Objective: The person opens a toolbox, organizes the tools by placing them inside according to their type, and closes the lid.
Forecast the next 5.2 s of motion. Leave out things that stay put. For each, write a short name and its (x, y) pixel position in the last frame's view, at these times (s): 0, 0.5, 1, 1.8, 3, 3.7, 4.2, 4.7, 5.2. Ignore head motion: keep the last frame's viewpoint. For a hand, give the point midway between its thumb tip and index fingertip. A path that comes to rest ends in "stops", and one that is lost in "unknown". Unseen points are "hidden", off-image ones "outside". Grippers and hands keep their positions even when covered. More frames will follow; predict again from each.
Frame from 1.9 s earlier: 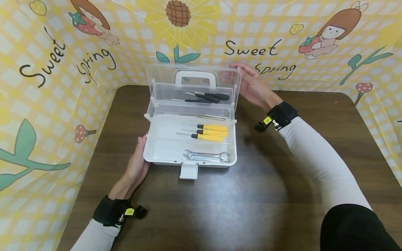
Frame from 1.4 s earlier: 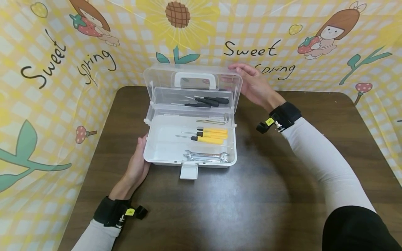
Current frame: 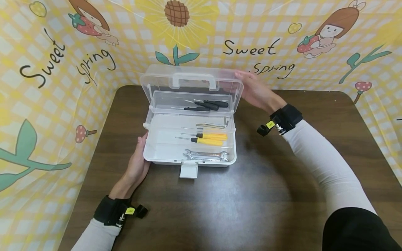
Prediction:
white plastic toolbox with clear lid: (191, 125) (190, 125) (191, 126) (190, 128) (190, 132) (189, 135) stops
right hand: (222, 74) (220, 77) (222, 86) (220, 96) (220, 120) (218, 136) (217, 145) (217, 151) (218, 151)

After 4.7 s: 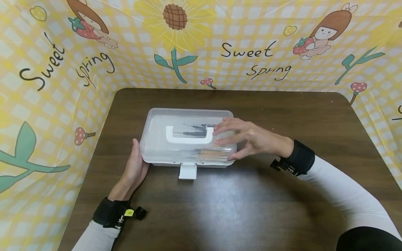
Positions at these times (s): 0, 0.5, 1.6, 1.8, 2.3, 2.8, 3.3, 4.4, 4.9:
right hand: (216, 152) (217, 152) (205, 187) (200, 189) (194, 175) (191, 173) (190, 169) (186, 165) (186, 165)

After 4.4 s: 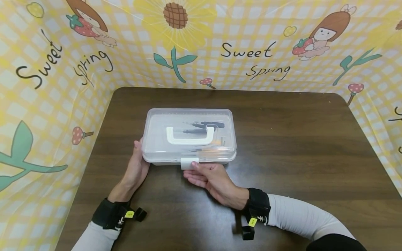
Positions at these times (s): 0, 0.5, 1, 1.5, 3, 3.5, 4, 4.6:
right hand: (185, 165) (185, 165) (187, 162) (187, 161) (186, 159) (187, 157) stops

